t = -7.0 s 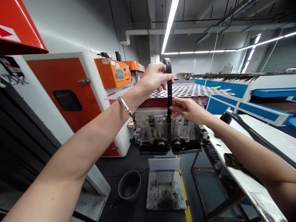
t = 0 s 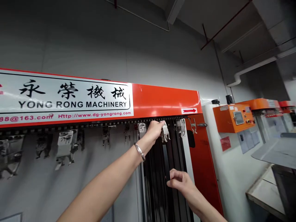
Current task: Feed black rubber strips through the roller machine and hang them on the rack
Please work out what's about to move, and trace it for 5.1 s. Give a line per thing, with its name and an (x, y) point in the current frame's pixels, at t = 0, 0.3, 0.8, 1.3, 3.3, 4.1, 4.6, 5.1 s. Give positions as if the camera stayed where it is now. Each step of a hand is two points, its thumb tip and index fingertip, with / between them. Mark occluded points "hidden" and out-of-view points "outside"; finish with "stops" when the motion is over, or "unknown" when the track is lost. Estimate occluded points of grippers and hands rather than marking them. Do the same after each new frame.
black rubber strip: (167, 176) (167, 169) (167, 166) (169, 167) hidden hidden hidden hidden
left hand: (168, 120)/(167, 128) (166, 122)/(167, 129) (167, 121)/(168, 129) (168, 138)/(163, 137) unknown
right hand: (168, 184)/(175, 184) (168, 172)/(173, 174) (168, 168)/(173, 168) (168, 166)/(172, 168) unknown

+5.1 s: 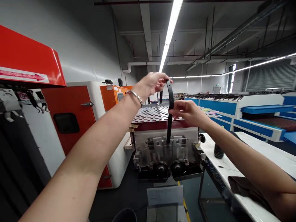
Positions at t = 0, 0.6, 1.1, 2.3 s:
black rubber strip: (171, 102) (166, 113) (166, 117) (169, 128)
left hand: (171, 79)/(169, 80) (168, 98)/(167, 96) (168, 102)/(166, 102) outside
right hand: (169, 115)/(173, 116) (166, 124)/(169, 126) (167, 126)/(172, 129) (174, 191)/(174, 188)

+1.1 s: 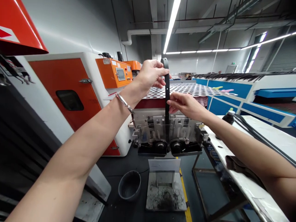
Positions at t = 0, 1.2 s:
black rubber strip: (167, 91) (170, 107)
left hand: (170, 72)/(168, 71) (156, 204)/(154, 202)
right hand: (167, 103)/(173, 107) (171, 163)/(170, 161)

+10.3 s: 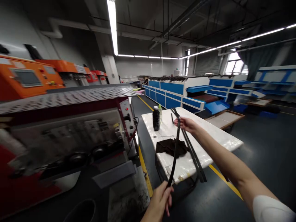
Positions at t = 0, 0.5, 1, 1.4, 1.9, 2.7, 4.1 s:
black rubber strip: (176, 148) (145, 150) (93, 153) (19, 158) (22, 86) (39, 107) (102, 120)

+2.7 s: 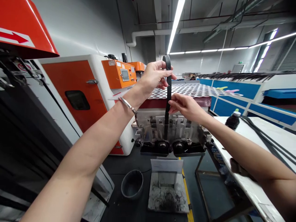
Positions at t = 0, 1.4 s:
black rubber strip: (169, 91) (173, 110)
left hand: (173, 72)/(174, 71) (159, 195)/(159, 197)
right hand: (169, 103)/(173, 107) (173, 164)/(173, 162)

